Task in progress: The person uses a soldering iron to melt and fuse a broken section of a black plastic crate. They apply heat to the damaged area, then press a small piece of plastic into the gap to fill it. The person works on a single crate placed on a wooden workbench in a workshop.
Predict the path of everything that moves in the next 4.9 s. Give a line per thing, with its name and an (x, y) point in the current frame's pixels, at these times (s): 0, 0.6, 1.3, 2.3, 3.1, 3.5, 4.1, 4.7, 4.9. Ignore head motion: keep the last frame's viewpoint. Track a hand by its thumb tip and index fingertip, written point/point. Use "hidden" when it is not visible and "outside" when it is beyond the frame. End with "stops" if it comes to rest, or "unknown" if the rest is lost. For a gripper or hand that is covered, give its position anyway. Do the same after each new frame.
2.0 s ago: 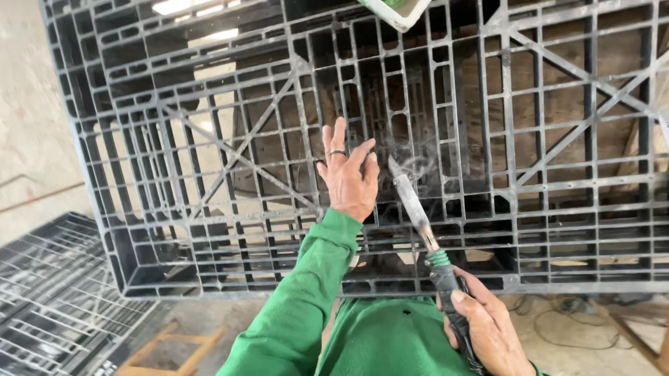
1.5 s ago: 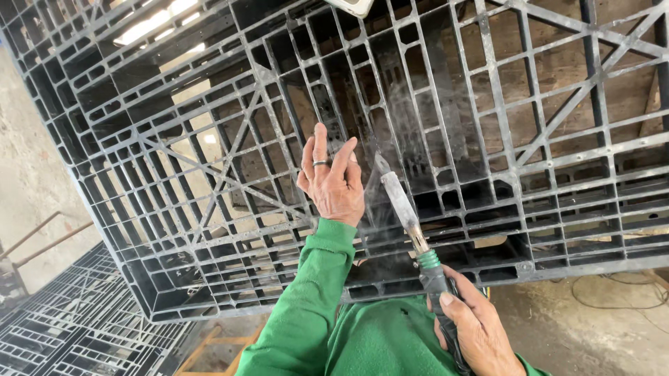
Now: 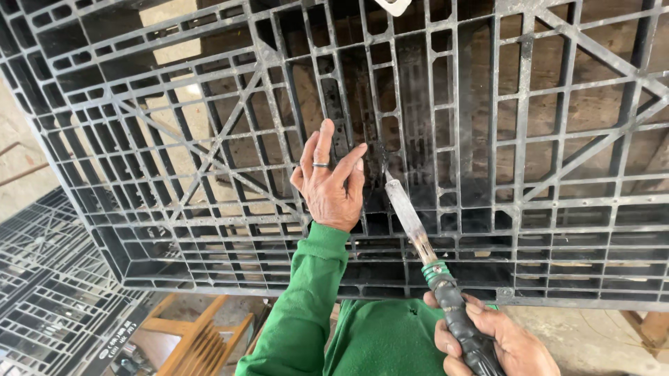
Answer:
soldering iron with green and black handle: (429, 256) (432, 246) (494, 211) (524, 172) (516, 164) (515, 173) (538, 235) (527, 263) (507, 257)
small crumpled gray rag: hidden hidden outside outside (382, 171) (386, 194) (394, 173) (401, 153) (389, 145)
left hand: (360, 163)/(364, 150) (355, 167)/(359, 156) (341, 183)/(337, 169) outside (405, 196)/(391, 170) (389, 209)/(380, 192) (410, 178)/(404, 179) (403, 157)/(398, 139) (384, 154)/(382, 132)
right hand: (470, 305)/(427, 296) (482, 294)/(437, 292) (544, 266)/(539, 225) (524, 225)/(528, 197) (517, 221)/(523, 193) (519, 228)/(523, 198) (559, 303)/(550, 266) (532, 325)/(538, 287) (508, 321)/(530, 284)

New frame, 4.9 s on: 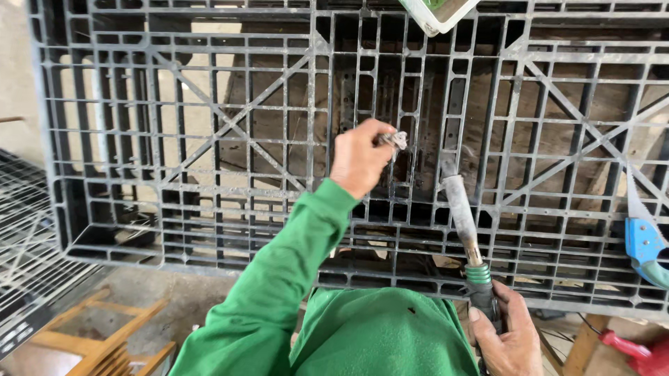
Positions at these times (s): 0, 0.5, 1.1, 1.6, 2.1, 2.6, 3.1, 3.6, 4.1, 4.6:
soldering iron with green and black handle: (475, 256) (442, 249) (488, 219) (502, 216) (493, 206) (487, 202) (500, 208) (478, 220) (473, 224) (451, 224)
small crumpled gray rag: (394, 140) (346, 116) (350, 160) (360, 170) (363, 173) (352, 176) (350, 181) (351, 183) (348, 171) (339, 158)
left hand: (389, 147)/(390, 128) (345, 123)/(340, 98) (356, 166)/(353, 142) (365, 186)/(364, 159) (369, 188)/(368, 161) (356, 189)/(353, 166) (351, 189)/(350, 168) (350, 191)/(350, 168) (341, 182)/(339, 153) (345, 164)/(333, 146)
right hand: (473, 310)/(491, 281) (453, 318)/(468, 270) (542, 285)/(504, 239) (543, 295)/(528, 238) (555, 273)/(516, 227) (568, 274)/(511, 217) (543, 266)/(537, 223) (530, 252)/(515, 248) (525, 248)/(505, 245) (486, 275)/(475, 230)

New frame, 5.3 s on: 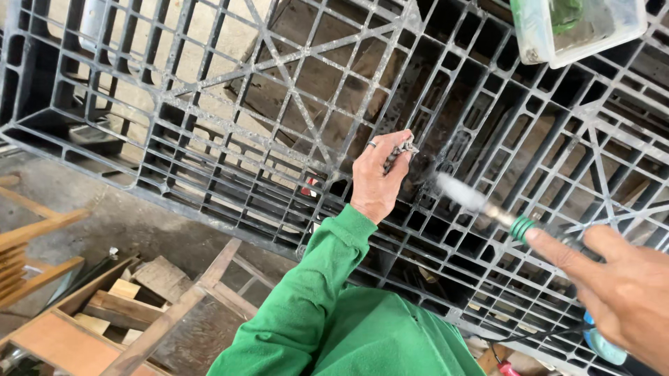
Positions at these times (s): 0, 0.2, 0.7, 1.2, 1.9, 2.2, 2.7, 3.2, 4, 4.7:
soldering iron with green and black handle: (506, 219) (517, 209) (512, 201) (473, 239) (528, 234) (477, 266) (466, 271) (485, 246) (491, 214) (545, 217)
small crumpled gray rag: (400, 153) (398, 156) (398, 159) (395, 164) (437, 134) (434, 144) (408, 183) (392, 161) stops
left hand: (405, 153)/(405, 131) (404, 156)/(402, 134) (402, 160)/(398, 134) (397, 161)/(399, 141) (439, 142)/(433, 129) (439, 147)/(439, 141) (402, 190)/(414, 170) (391, 178)/(415, 153) (399, 164)/(405, 146) (401, 165)/(403, 148)
right hand: (580, 277)/(534, 226) (587, 266)/(546, 217) (569, 269)/(542, 223) (515, 288)/(494, 253) (549, 300)/(518, 285) (490, 324)/(478, 304) (468, 332)/(481, 290) (544, 321)/(509, 263) (553, 283)/(518, 226) (569, 291)/(585, 240)

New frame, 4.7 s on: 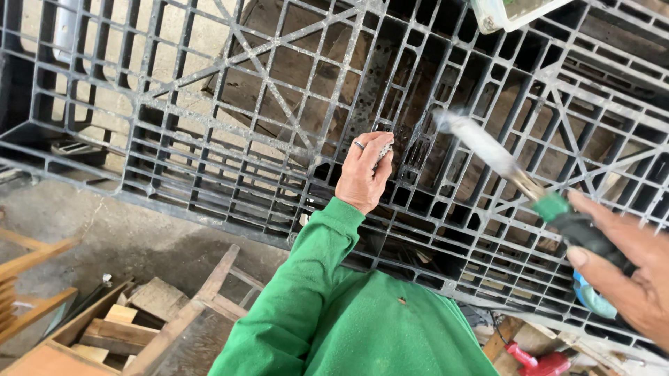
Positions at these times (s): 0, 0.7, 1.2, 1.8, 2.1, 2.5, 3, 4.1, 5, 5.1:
soldering iron with green and black handle: (533, 191) (476, 223) (476, 223) (477, 225) (497, 212) (499, 197) (485, 198) (485, 189) (465, 214) (464, 218)
right hand: (561, 260)/(572, 210) (495, 263)/(482, 258) (499, 263)/(488, 266) (492, 277)/(491, 242) (565, 245)/(515, 217) (556, 251)/(519, 207) (552, 243)/(503, 196) (576, 214)/(506, 184) (542, 262)/(487, 219) (517, 271)/(483, 222)

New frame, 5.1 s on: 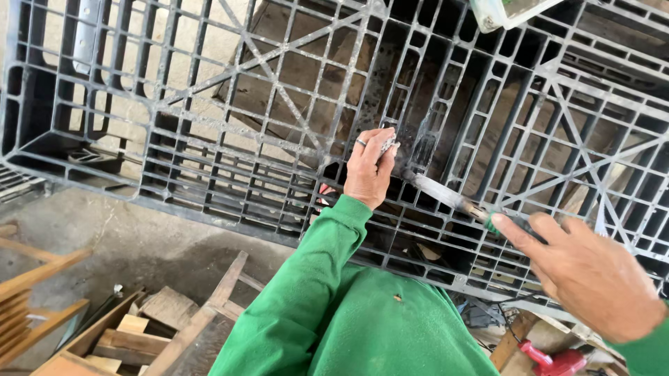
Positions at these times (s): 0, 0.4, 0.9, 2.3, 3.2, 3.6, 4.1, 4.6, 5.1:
soldering iron with green and black handle: (478, 213) (475, 246) (473, 237) (491, 182) (500, 180) (523, 197) (478, 227) (509, 237) (554, 271)
small crumpled gray rag: (388, 145) (382, 147) (404, 152) (409, 170) (408, 171) (398, 166) (398, 167) (380, 180) (359, 195)
left hand: (393, 148)/(393, 131) (387, 147)/(383, 126) (404, 159)/(408, 140) (413, 175)/(414, 156) (413, 176)/(413, 158) (402, 172)/(400, 154) (396, 171)/(392, 151) (444, 175)/(440, 169) (352, 180)/(358, 172)
right hand: (535, 264)/(498, 216) (497, 294)/(490, 260) (476, 288)/(491, 250) (586, 220)/(518, 186) (577, 233)/(519, 184) (561, 264)/(557, 207) (503, 271)/(491, 239) (506, 282)/(516, 249) (526, 309)/(532, 287)

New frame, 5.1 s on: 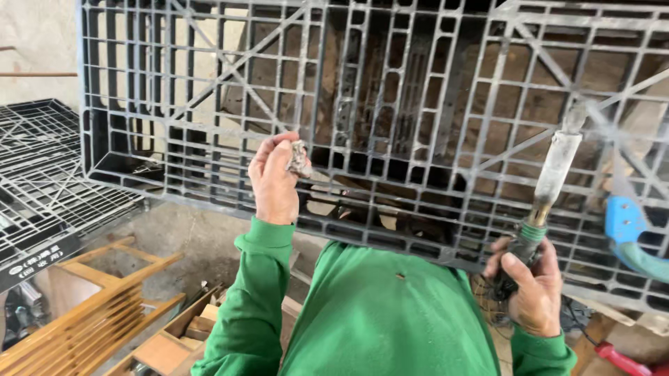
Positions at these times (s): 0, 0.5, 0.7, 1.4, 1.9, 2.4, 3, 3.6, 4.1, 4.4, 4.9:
soldering iron with green and black handle: (538, 215) (400, 262) (385, 272) (362, 293) (352, 282) (348, 266) (330, 245) (356, 259) (396, 308) (519, 344) outside
small crumpled gray rag: (298, 158) (216, 235) (213, 258) hidden hidden (241, 281) (243, 251) (264, 245) (344, 268) (466, 303) (645, 334)
left hand: (286, 144)/(294, 137) (224, 223)/(225, 220) (221, 246)/(226, 246) outside outside (236, 256)/(248, 258) (252, 251)/(256, 246) (266, 255)/(272, 259) (339, 286)/(357, 262) (472, 308)/(474, 307) (641, 356)/(657, 331)
right hand: (509, 261)/(518, 238) (371, 289)/(383, 278) (356, 303)/(367, 293) (344, 326)/(352, 311) (334, 319)/(343, 305) (330, 300)/(336, 289) (316, 281)/(321, 270) (329, 280)/(330, 281) (363, 319)/(370, 317) (480, 348)/(485, 343) outside

